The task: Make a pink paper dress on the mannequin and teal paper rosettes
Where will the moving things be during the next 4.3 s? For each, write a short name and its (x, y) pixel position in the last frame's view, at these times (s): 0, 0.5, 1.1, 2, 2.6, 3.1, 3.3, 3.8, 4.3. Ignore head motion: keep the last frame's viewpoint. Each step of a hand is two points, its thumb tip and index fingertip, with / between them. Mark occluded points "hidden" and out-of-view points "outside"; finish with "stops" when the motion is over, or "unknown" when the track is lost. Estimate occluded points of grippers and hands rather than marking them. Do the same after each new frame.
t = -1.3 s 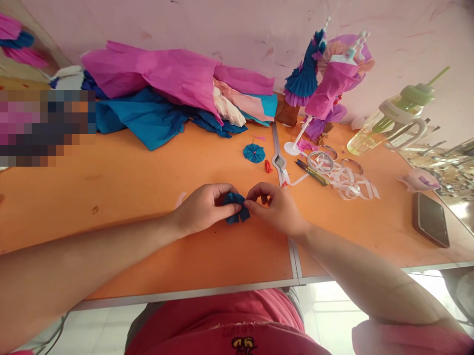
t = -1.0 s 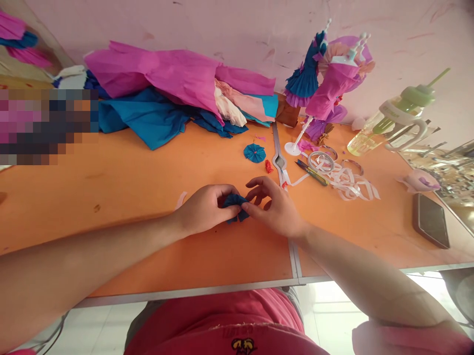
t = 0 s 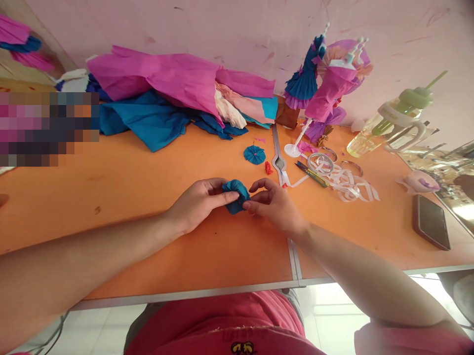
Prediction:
teal pleated paper rosette: (236, 195) (241, 198) (239, 210) (242, 202) stops
left hand: (240, 193)/(240, 192) (243, 194)/(242, 180) unknown
right hand: (243, 204)/(253, 194) (245, 199)/(250, 199) (242, 209)/(243, 202) (254, 201)/(254, 196) (251, 207)/(247, 204) (250, 209)/(246, 209) (246, 217)/(245, 216) (252, 210)/(249, 212) (251, 215)/(246, 211)

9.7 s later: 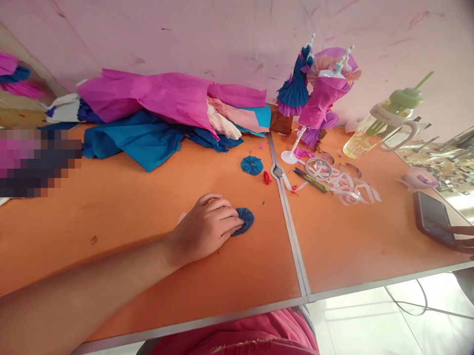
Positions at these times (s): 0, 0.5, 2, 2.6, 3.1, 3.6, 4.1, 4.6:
teal pleated paper rosette: (241, 221) (246, 224) (239, 224) (233, 209) (236, 204) (240, 200) (241, 217) (240, 217)
left hand: (235, 223)/(242, 225) (238, 220)/(238, 224) (234, 221)/(234, 220) (240, 217)/(234, 207) (239, 213)/(238, 207) (238, 211)/(237, 212) (232, 209)/(227, 209) (233, 218)/(234, 217)

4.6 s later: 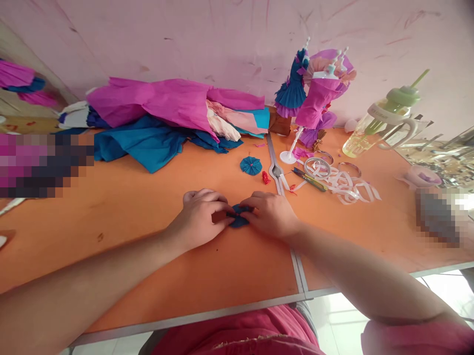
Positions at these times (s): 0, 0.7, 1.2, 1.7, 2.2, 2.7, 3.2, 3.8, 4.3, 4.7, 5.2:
teal pleated paper rosette: (238, 215) (237, 212) (237, 202) (232, 212) (230, 196) (231, 178) (230, 177) (233, 181) (233, 188) (228, 183) (230, 187)
left hand: (232, 216)/(232, 215) (230, 210)/(228, 209) (236, 210)/(235, 201) (236, 210)/(232, 211) (233, 208)/(228, 211) (227, 193)/(222, 199) (227, 193)/(223, 198) (232, 196)/(228, 199) (233, 200)/(231, 190) (230, 194)/(222, 183) (234, 202)/(223, 187)
right hand: (244, 213)/(240, 209) (253, 217)/(235, 209) (241, 207)/(243, 199) (239, 205)/(239, 203) (241, 203)/(239, 197) (244, 201)/(245, 200) (241, 201)/(241, 195) (239, 201)/(241, 197) (240, 205)/(245, 208) (244, 200)/(244, 200) (237, 208)/(236, 203)

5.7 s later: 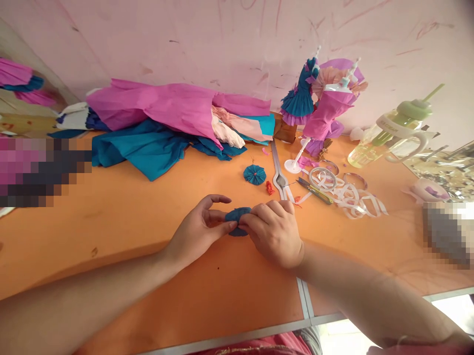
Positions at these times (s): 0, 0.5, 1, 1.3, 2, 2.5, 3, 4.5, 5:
teal pleated paper rosette: (238, 221) (237, 223) (260, 186) (253, 174) (251, 190) stops
teal pleated paper rosette: (255, 175) (255, 175) (255, 175) (255, 175) (251, 171) (250, 171) (243, 214) (239, 227) (237, 228)
left hand: (238, 222)/(229, 202) (237, 222)/(228, 201) (236, 218)/(232, 201) (236, 221)/(235, 204) (235, 218)/(234, 205) (219, 200)/(222, 194) (233, 214)/(233, 212) (233, 230)/(235, 231) (231, 231)/(234, 228)
right hand: (243, 225)/(244, 222) (243, 228)/(241, 224) (262, 184)/(262, 184) (259, 169)/(257, 169) (256, 175)/(255, 173) (251, 178)/(252, 178) (242, 206)/(240, 207) (251, 227)/(247, 228) (250, 227)/(249, 230)

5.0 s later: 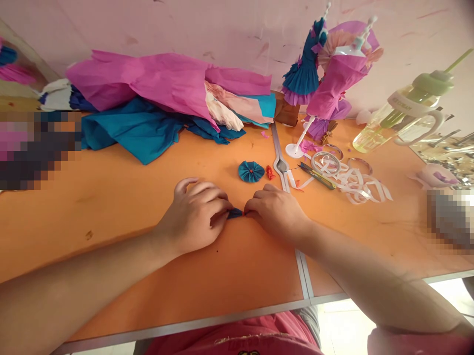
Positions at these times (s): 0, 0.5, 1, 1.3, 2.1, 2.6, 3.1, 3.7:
teal pleated paper rosette: (237, 213) (242, 217) (235, 193) (233, 184) (221, 195) (233, 206) (234, 214) (245, 193)
left hand: (230, 214)/(233, 212) (233, 219)/(235, 222) (236, 209)/(229, 197) (217, 188)/(208, 173) (225, 199)/(227, 195) (238, 209)/(238, 203) (238, 217)/(238, 212) (231, 207)/(231, 187)
right hand: (250, 211)/(249, 214) (251, 213)/(250, 214) (250, 198)/(251, 196) (248, 196)/(249, 194) (240, 208)/(237, 207) (242, 204)/(242, 201) (239, 207)/(241, 207) (256, 189)/(256, 170)

